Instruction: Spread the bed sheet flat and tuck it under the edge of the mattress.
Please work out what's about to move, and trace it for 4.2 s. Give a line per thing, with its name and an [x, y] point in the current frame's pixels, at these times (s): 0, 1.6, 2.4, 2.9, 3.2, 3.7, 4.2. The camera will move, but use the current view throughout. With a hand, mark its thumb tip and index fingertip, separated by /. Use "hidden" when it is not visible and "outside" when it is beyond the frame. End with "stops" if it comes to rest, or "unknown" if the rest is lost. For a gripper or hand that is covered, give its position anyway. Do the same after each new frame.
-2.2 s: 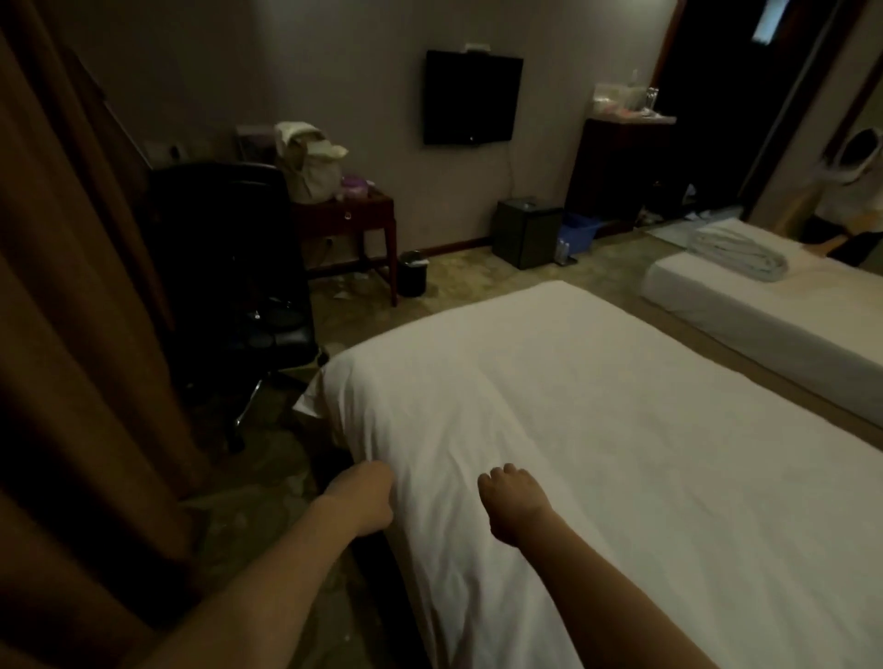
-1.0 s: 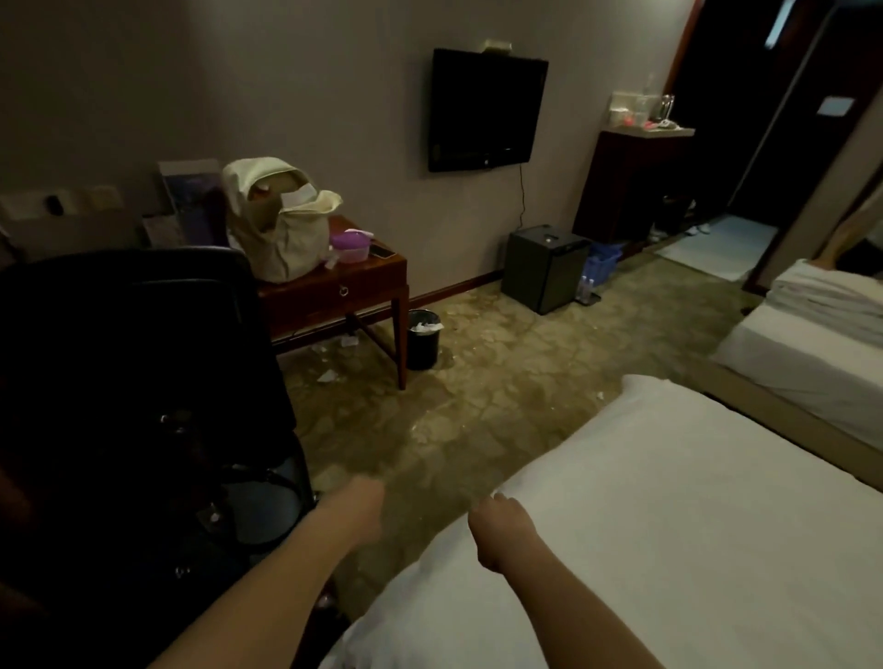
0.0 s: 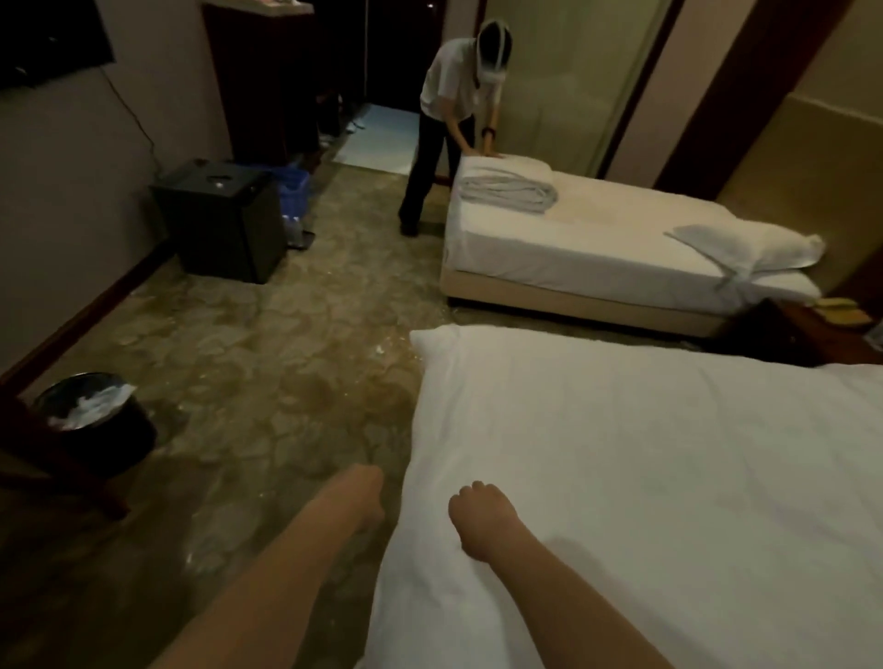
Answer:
white duvet with sheet cover: [704, 497] [704, 497] [509, 357] [535, 323] [560, 282] [517, 299] [512, 301]
left hand: [373, 507]/[373, 490] [455, 257]/[466, 262] [428, 333]/[454, 332] [454, 301]/[458, 309] [486, 251]/[498, 257] [437, 281]/[442, 289] [414, 295]/[416, 301]
right hand: [470, 524]/[466, 515] [470, 279]/[472, 284] [440, 341]/[447, 339] [430, 304]/[447, 310] [471, 264]/[482, 256] [434, 288]/[438, 291] [413, 304]/[422, 309]

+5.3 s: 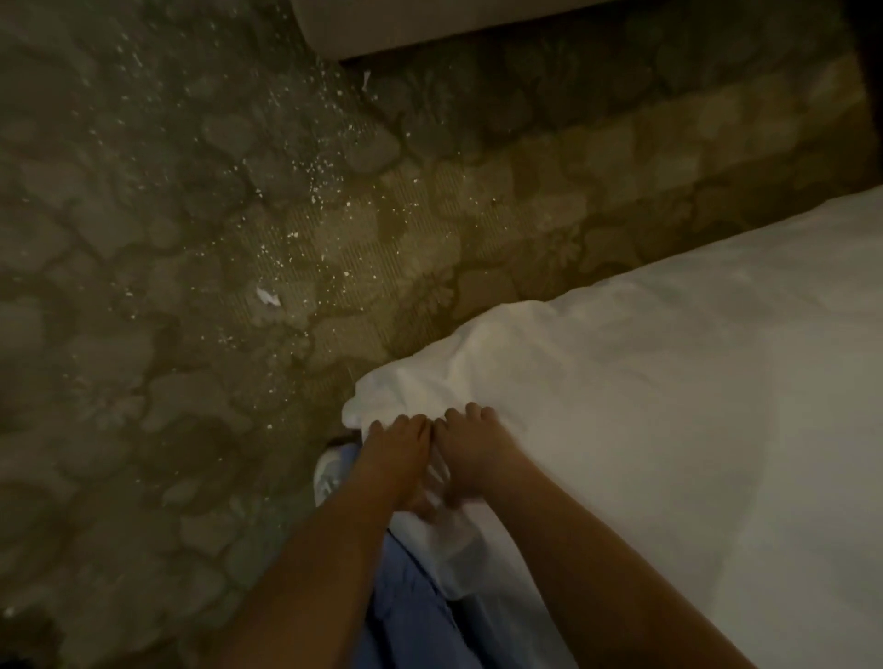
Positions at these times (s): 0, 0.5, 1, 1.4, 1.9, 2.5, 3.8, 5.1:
white duvet with sheet cover: [731, 428] outside outside outside outside outside outside outside

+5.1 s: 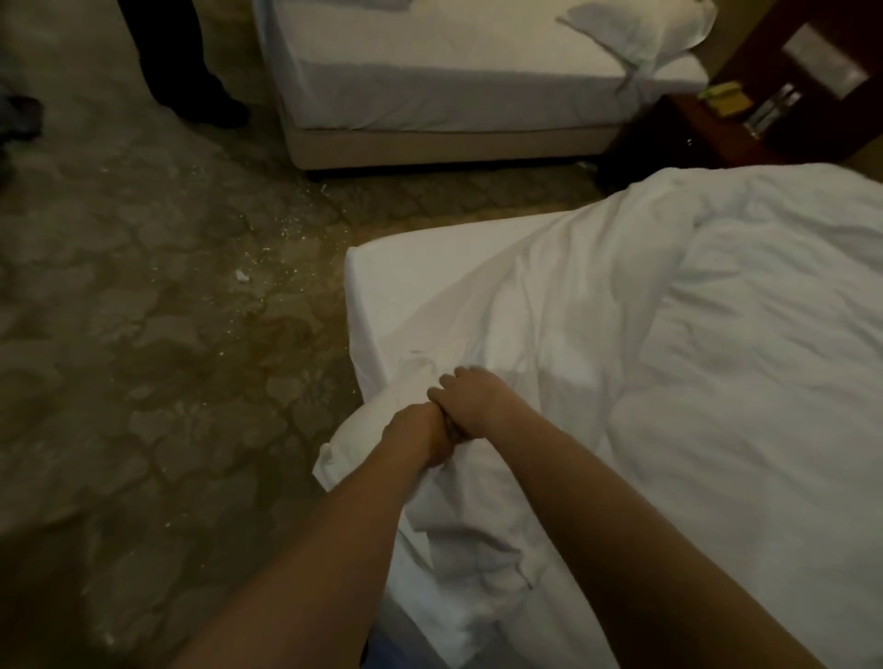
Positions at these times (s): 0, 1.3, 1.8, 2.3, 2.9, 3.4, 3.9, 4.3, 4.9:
white duvet with sheet cover: [704, 372] [777, 395] [741, 360] [714, 325] [724, 351] [715, 348] [762, 307] [707, 382] [707, 382]
left hand: [449, 438]/[437, 421] [501, 522]/[485, 499] [409, 395]/[405, 380] [312, 104]/[305, 95] [332, 326]/[340, 302] [317, 424]/[316, 404] [325, 135]/[324, 116] unknown
right hand: [443, 414]/[434, 390] [561, 501]/[557, 481] [457, 421]/[459, 410] [399, 131]/[402, 133] [434, 324]/[429, 261] [455, 403]/[453, 378] [491, 150]/[485, 137] unknown

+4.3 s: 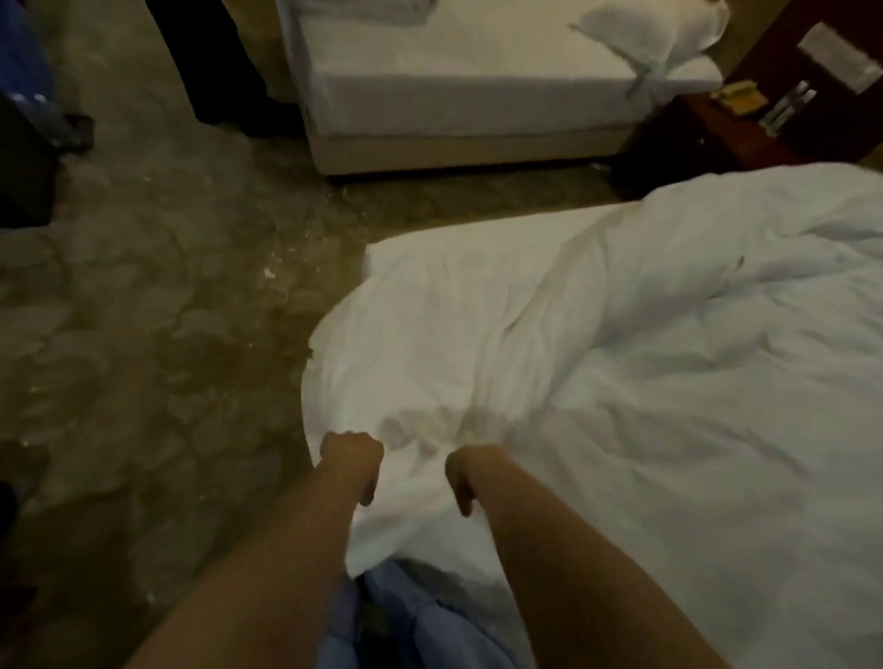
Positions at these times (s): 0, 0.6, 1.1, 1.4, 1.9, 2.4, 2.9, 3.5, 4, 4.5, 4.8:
white duvet with sheet cover: [704, 372] [704, 372] [704, 372] [704, 372] [704, 372] [596, 446] [599, 446] [599, 401] [588, 391] [624, 371] [624, 371]

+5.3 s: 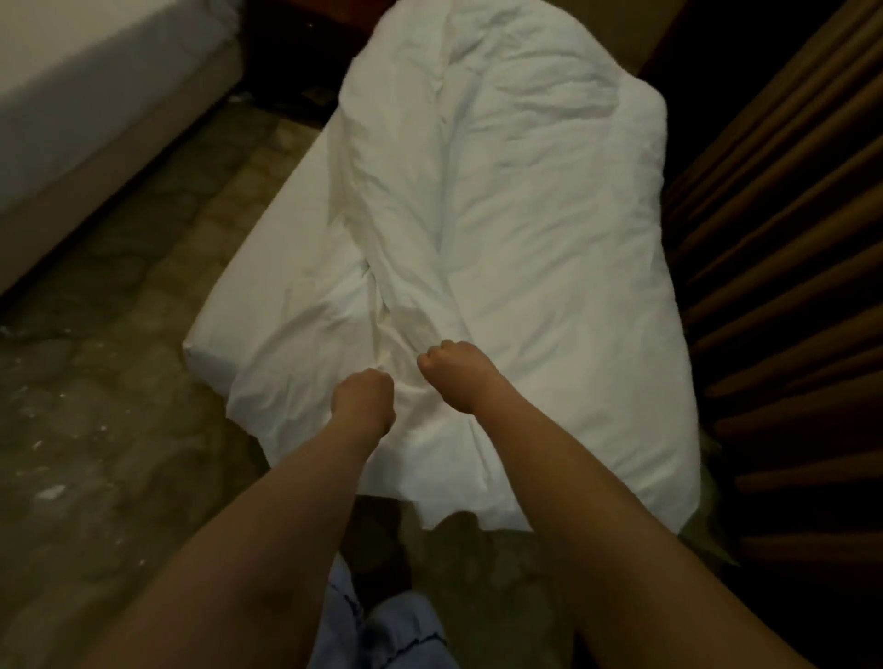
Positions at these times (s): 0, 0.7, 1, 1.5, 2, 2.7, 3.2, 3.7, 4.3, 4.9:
white duvet with sheet cover: [504, 241] [504, 241] [496, 225] [516, 191] [503, 187] [490, 213] [480, 216] [480, 216] [464, 199] [470, 228]
left hand: [383, 395]/[378, 392] [474, 362]/[448, 360] [458, 388]/[450, 391] [438, 356]/[420, 352] [380, 346]/[370, 344] [389, 369]/[360, 362] [443, 393]/[430, 386] [427, 311]/[405, 315] [422, 284]/[401, 291] [435, 206]/[421, 197]
right hand: [445, 359]/[429, 358] [445, 362]/[416, 352] [456, 340]/[453, 344] [460, 309]/[435, 302] [389, 299]/[373, 297] [399, 321]/[370, 318] [469, 348]/[447, 351] [428, 271]/[412, 275] [421, 262]/[404, 260] [449, 146]/[444, 152]

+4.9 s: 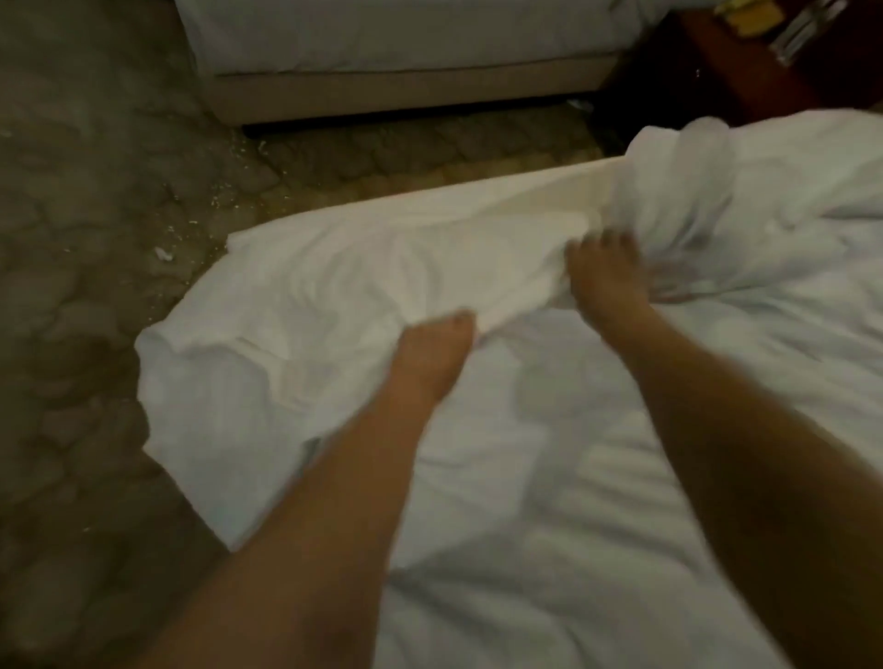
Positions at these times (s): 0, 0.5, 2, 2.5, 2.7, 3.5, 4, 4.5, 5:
white duvet with sheet cover: [586, 386] [680, 370] [710, 434] stops
left hand: [462, 324]/[466, 297] [469, 455]/[470, 431] outside outside outside outside outside [644, 545]/[617, 528] [618, 439]/[589, 409]
right hand: [588, 275]/[584, 277] [576, 386]/[565, 373] outside outside outside outside [845, 668]/[807, 642] [709, 466]/[685, 454] [627, 388]/[594, 371]

